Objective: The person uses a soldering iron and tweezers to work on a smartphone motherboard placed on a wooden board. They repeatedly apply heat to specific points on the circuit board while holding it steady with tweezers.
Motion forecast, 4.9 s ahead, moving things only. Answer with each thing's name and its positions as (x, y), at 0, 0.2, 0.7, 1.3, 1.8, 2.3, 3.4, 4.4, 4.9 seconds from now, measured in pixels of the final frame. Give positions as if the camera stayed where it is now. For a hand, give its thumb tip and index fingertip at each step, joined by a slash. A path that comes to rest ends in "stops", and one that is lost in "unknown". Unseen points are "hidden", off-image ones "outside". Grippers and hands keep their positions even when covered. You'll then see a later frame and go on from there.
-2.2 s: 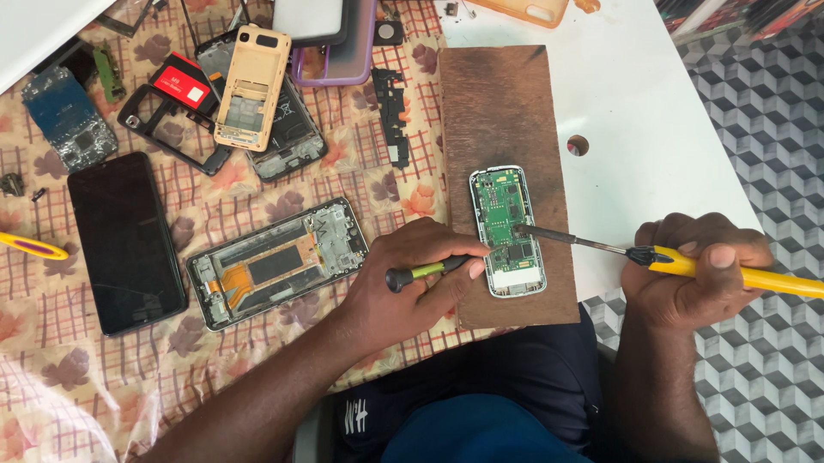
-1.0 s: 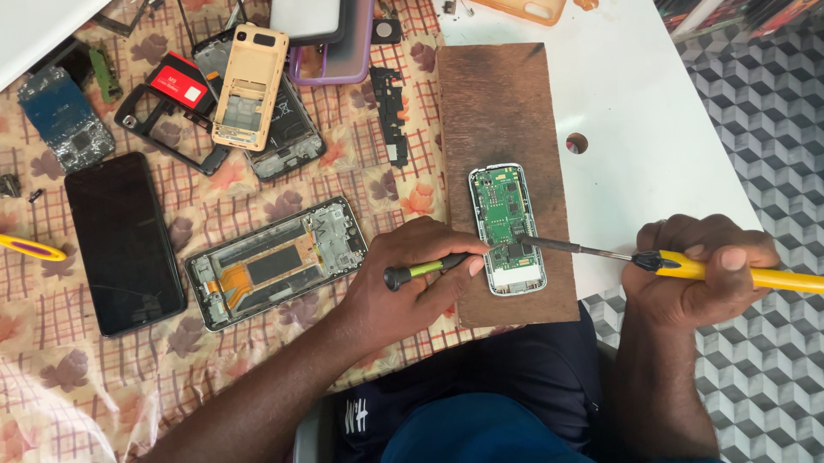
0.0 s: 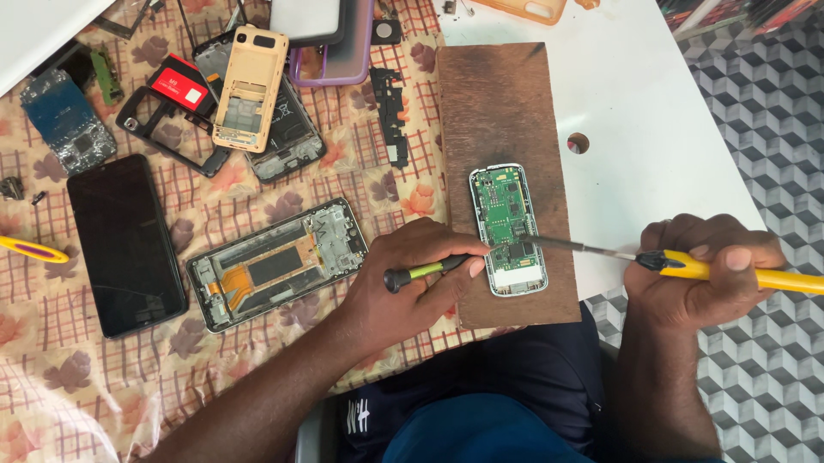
left hand: (479, 270)/(482, 251) (480, 269)/(483, 251) (479, 270)/(483, 250) (480, 269)/(483, 251) (479, 270)/(485, 250) (479, 269)/(485, 251) (464, 258)/(464, 244) (473, 273)/(474, 252) (476, 275)/(478, 254)
right hand: (738, 248)/(718, 252) (736, 249)/(714, 253) (730, 249)/(712, 255) (732, 249)/(711, 258) (735, 252)/(715, 253) (733, 248)/(711, 252) (737, 247)/(709, 257) (733, 253)/(716, 252) (739, 267)/(717, 253)

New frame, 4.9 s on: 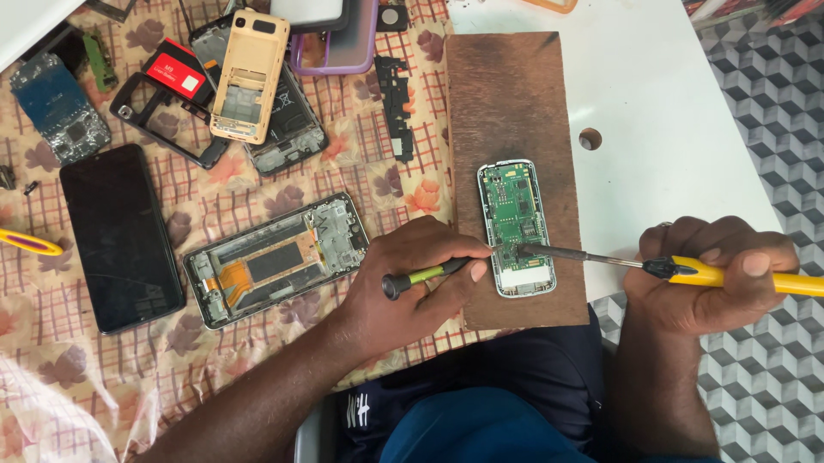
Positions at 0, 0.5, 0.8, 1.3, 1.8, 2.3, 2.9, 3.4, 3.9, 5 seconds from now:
yellow soldering iron: (686, 270) (679, 270) (675, 268) stops
green and black precision screwdriver: (435, 271) (436, 271) (434, 271) (435, 271) (436, 271) (435, 272) (435, 270) (435, 271) (434, 271) (423, 257)
left hand: (481, 272)/(483, 251) (481, 273)/(485, 254) (481, 272)/(485, 253) (478, 272)/(483, 253) (479, 271)/(484, 252) (479, 271)/(484, 252) (479, 271)/(484, 252) (480, 271)/(484, 252) (478, 272)/(481, 251) (468, 252)/(467, 235)
right hand: (753, 268)/(730, 253) (744, 252)/(714, 258) (743, 248)/(711, 258) (740, 250)/(708, 256) (742, 252)/(708, 258) (740, 252)/(707, 259) stops

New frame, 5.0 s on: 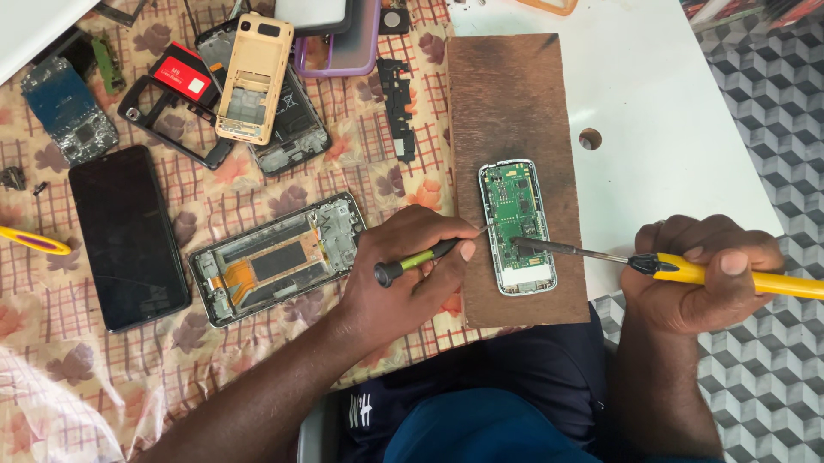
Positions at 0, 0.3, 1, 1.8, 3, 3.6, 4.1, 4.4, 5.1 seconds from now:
yellow soldering iron: (671, 266) (671, 257) (662, 249) (663, 237) (675, 239) (684, 240) (678, 241) (670, 241) (662, 237)
green and black precision screwdriver: (426, 256) (427, 256) (427, 258) (427, 258) (423, 260) (442, 252) (442, 229) (442, 224) (440, 222)
left hand: (471, 250)/(469, 233) (470, 252)/(471, 234) (472, 253)/(474, 236) (471, 253)/(472, 238) (471, 255)/(459, 231) (485, 263)/(479, 225) (471, 240)/(473, 206) stops
right hand: (735, 249)/(711, 253) (735, 242)/(705, 251) (716, 230)/(689, 245) (709, 215)/(683, 231) (730, 221)/(704, 240) (747, 241)/(706, 239) (741, 246)/(701, 240) (727, 246)/(692, 238) (716, 240)/(685, 236)

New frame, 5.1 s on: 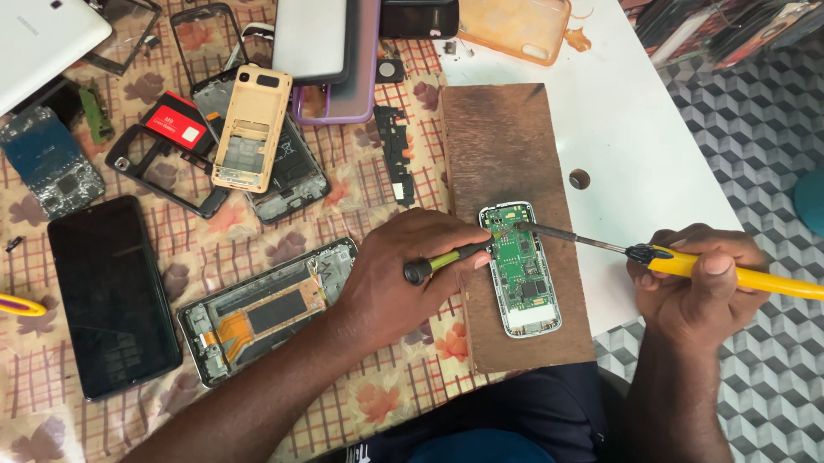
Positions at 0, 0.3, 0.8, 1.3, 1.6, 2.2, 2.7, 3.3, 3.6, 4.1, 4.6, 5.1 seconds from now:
yellow soldering iron: (667, 260) (668, 260) (687, 258) (683, 258) (683, 258) (677, 264) stops
right hand: (722, 261)/(689, 258) (720, 262)/(686, 260) (747, 254)/(702, 261) (734, 244)/(698, 259) (738, 251)/(701, 257) (723, 255)/(701, 257) (722, 256)/(705, 257) (729, 252)/(703, 260) (732, 252)/(703, 262) (734, 255)/(707, 264) (730, 254)/(702, 263) (730, 254)/(700, 265)

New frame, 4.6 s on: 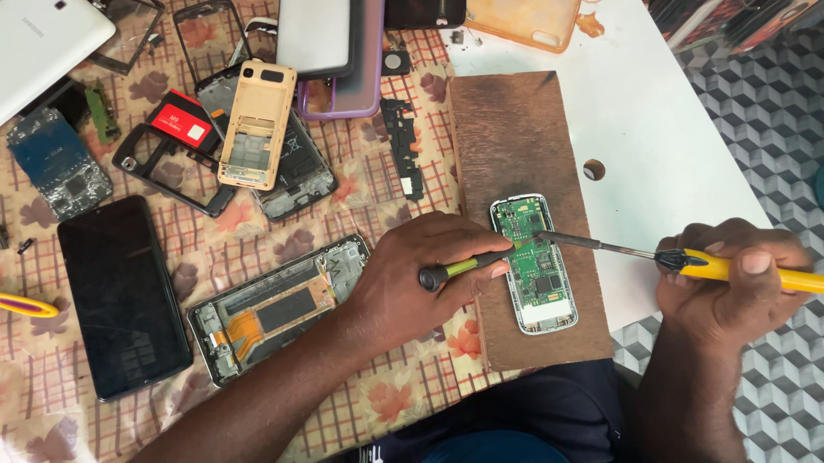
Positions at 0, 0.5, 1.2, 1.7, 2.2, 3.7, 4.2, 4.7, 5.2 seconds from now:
yellow soldering iron: (698, 264) (698, 265) (691, 266) (713, 270) (712, 279) stops
left hand: (503, 276)/(507, 243) (506, 278)/(508, 243) (503, 278)/(506, 243) (505, 282)/(511, 248) (508, 293)/(518, 258) (513, 292)/(516, 258) (511, 290)/(515, 253) (511, 287)/(512, 260) (509, 285)/(508, 260)
right hand: (752, 250)/(722, 260) (752, 251)/(719, 263) (742, 253)/(721, 258) (776, 254)/(732, 269) (774, 263)/(740, 270) (771, 257)/(730, 276) stops

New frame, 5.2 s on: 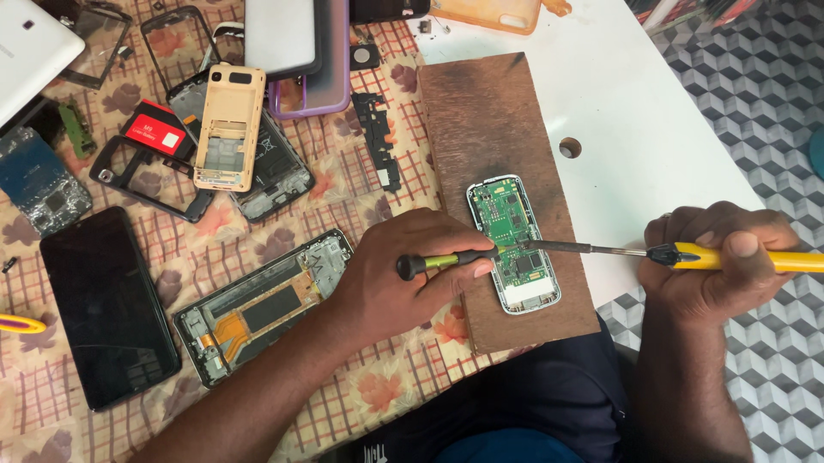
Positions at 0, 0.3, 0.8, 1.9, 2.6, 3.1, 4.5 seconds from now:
left hand: (488, 273)/(486, 248) (490, 274)/(486, 246) (487, 276)/(486, 246) (488, 278)/(485, 250) (486, 290)/(489, 258) (488, 279)/(484, 255) (489, 279)/(490, 249)
right hand: (742, 230)/(711, 249) (754, 233)/(716, 250) (748, 239)/(709, 252) (747, 237)/(713, 251) (741, 234)/(707, 249) (745, 237)/(704, 251) (745, 248)/(703, 250)

